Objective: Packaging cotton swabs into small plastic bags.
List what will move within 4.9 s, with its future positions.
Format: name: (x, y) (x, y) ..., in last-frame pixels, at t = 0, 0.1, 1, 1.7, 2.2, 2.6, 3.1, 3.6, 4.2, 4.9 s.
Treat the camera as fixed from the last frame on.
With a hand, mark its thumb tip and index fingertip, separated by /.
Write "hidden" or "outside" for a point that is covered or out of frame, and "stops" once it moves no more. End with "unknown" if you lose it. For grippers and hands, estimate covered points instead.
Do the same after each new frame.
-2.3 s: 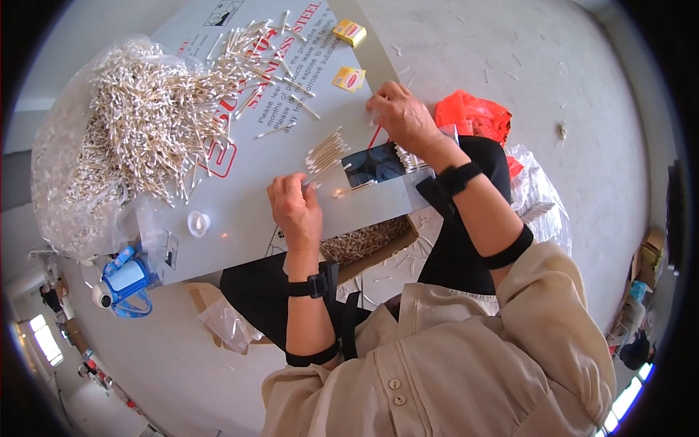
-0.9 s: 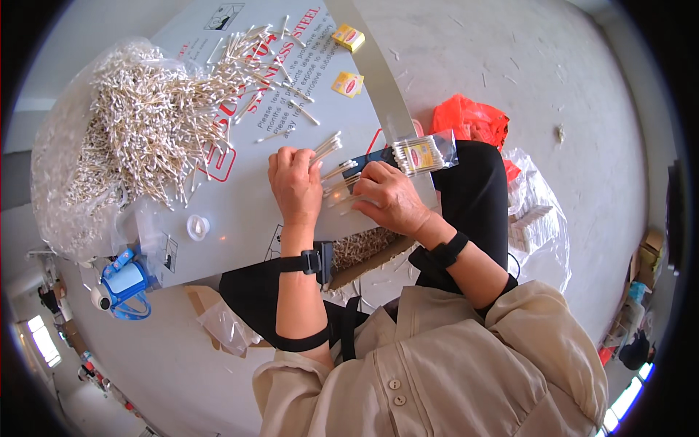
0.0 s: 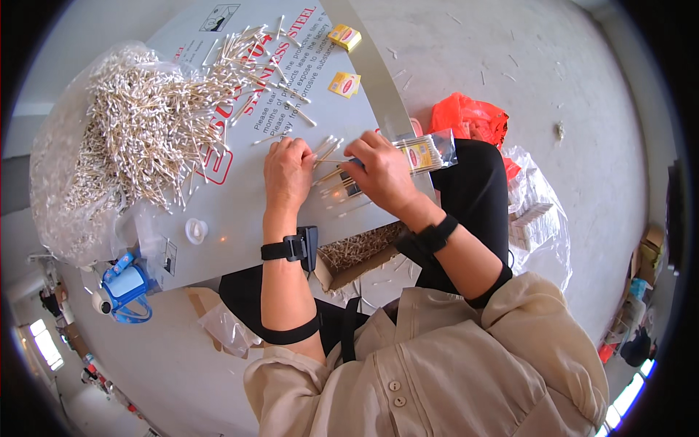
bunch of wooden cotton swabs: (331, 166) (330, 167) (345, 173) (331, 168) (331, 165) (336, 170) (332, 168) (343, 169) (347, 175) (341, 178)
left hand: (312, 158)/(306, 156) (311, 156)/(306, 155) (367, 200)/(331, 165) (309, 182)/(281, 163) (340, 198)/(338, 197) (333, 192)/(325, 178) (304, 168)/(280, 152) (325, 175)/(322, 156) (347, 196)/(331, 169) (314, 154)/(312, 146)
right hand: (348, 169)/(353, 161) (342, 161)/(346, 156) (338, 146)/(339, 148) (361, 157)/(356, 138) (366, 151)/(358, 141) (368, 155)/(359, 141) (352, 145)/(346, 126) (370, 142)/(361, 129) (365, 157)/(358, 141) (363, 147)/(358, 136)

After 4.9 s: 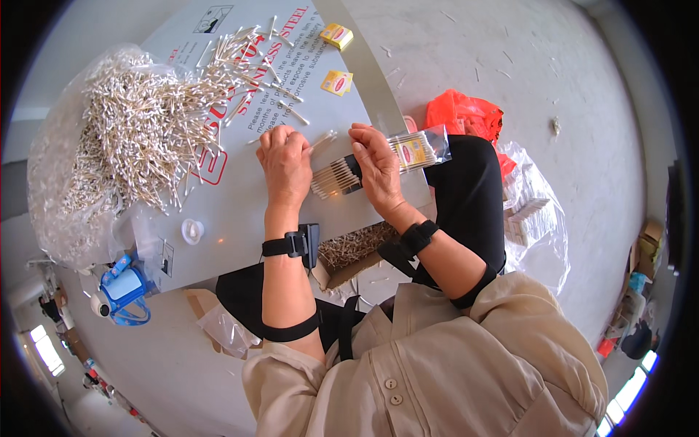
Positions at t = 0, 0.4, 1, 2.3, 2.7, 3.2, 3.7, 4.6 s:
left hand: (307, 152)/(305, 145) (312, 168)/(310, 162) (299, 148)/(297, 144) (299, 145)/(289, 136) (295, 140)/(298, 135) (292, 159)/(276, 141) (292, 160)/(279, 142) (353, 191)/(320, 155)
right hand: (356, 144)/(351, 133) (355, 144)/(351, 133) (355, 144)/(353, 136) (353, 137)/(347, 124) (354, 137)/(347, 127) (340, 133)/(334, 119) (348, 147)/(340, 130) (367, 169)/(366, 159)

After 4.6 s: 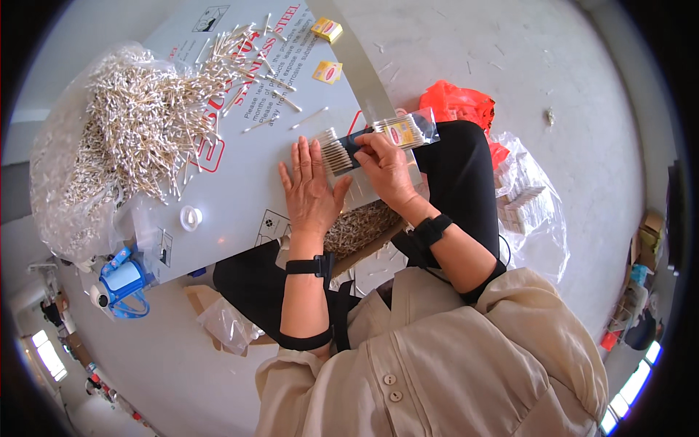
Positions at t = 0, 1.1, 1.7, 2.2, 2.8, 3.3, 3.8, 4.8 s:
right hand: (359, 154)/(357, 144) (355, 163)/(354, 158) (353, 160)/(352, 154) (347, 150)/(345, 144) (345, 142)/(343, 137) (343, 140)/(341, 140) (342, 131)/(337, 130) (325, 109)/(325, 107)

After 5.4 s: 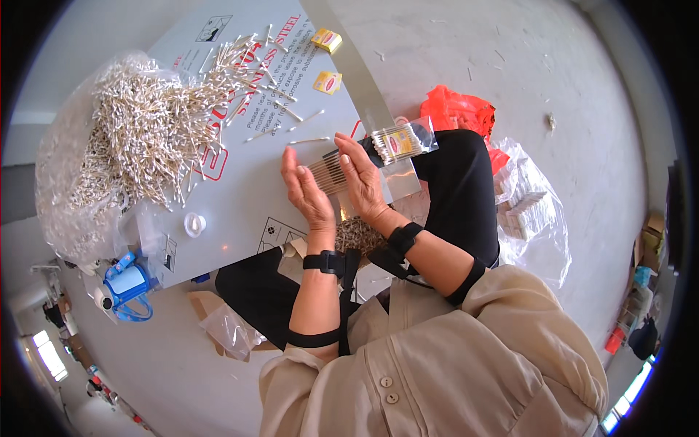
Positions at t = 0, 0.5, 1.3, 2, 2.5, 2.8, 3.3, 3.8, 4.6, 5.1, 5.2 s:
bunch of wooden cotton swabs: (329, 173) (348, 160) (360, 158) (368, 153) (363, 154) (372, 153) (391, 145) hidden hidden hidden hidden
left hand: (299, 166)/(289, 148) (323, 147)/(315, 130) (367, 181)/(342, 145) (378, 176)/(352, 141) (349, 151)/(325, 128) (352, 143)/(334, 123) (379, 137)/(361, 116) (307, 152)/(300, 134) (295, 164)/(287, 152) (304, 150)/(304, 142) (297, 130)/(294, 119)
right hand: (342, 156)/(336, 141) (359, 141)/(355, 125) (384, 162)/(375, 136) (392, 154)/(390, 121) (423, 118)/(420, 103) (407, 123)/(396, 116) (408, 123)/(394, 118) (422, 116)/(409, 110) (323, 129)/(324, 120) (340, 179)/(340, 173) (338, 179)/(338, 173)

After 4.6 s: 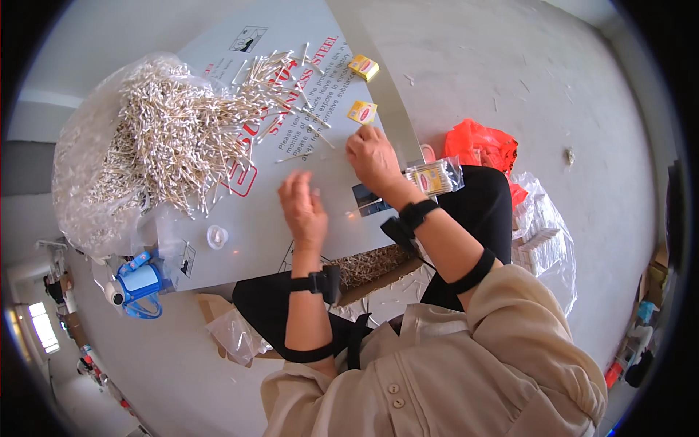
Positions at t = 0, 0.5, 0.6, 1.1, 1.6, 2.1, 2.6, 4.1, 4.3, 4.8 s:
left hand: (322, 190)/(316, 177) (332, 176)/(332, 168) (326, 156)/(325, 145) (329, 178)/(323, 172) (308, 160)/(304, 154) (304, 116)/(303, 112) (281, 132)/(277, 131) (271, 151)/(272, 151) (262, 130)/(261, 128) (288, 154)/(284, 154)
right hand: (352, 157)/(353, 149) (365, 209)/(365, 203) (362, 208)/(363, 203) (358, 194)/(363, 174) (358, 200)/(362, 185) (358, 201)/(360, 188) (358, 202)/(360, 190) (361, 199)/(361, 191) stops

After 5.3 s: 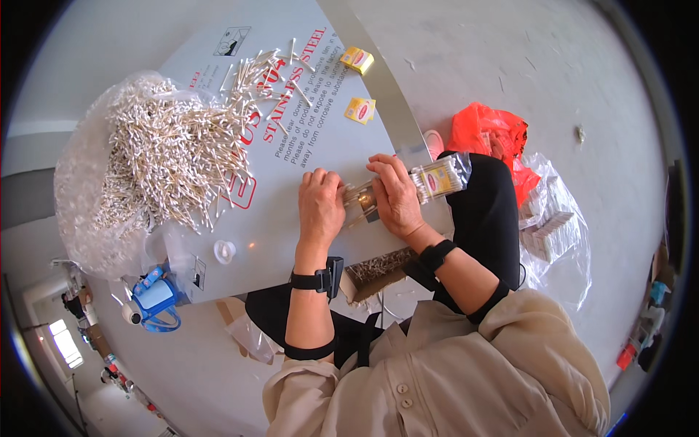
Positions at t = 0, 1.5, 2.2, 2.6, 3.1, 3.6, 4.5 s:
bunch of wooden cotton swabs: (357, 199) (351, 205) (348, 216) (358, 214) (364, 210) stops
left hand: (339, 188)/(338, 187) (395, 233)/(377, 225) (319, 202)/(299, 180) (329, 199)/(316, 178) (348, 205)/(347, 200) (339, 192)/(338, 189) (338, 178)/(339, 176)
right hand: (376, 181)/(373, 168) (388, 166)/(371, 158) (372, 187)/(364, 169) (378, 181)/(369, 165) (377, 171)/(366, 158) stops

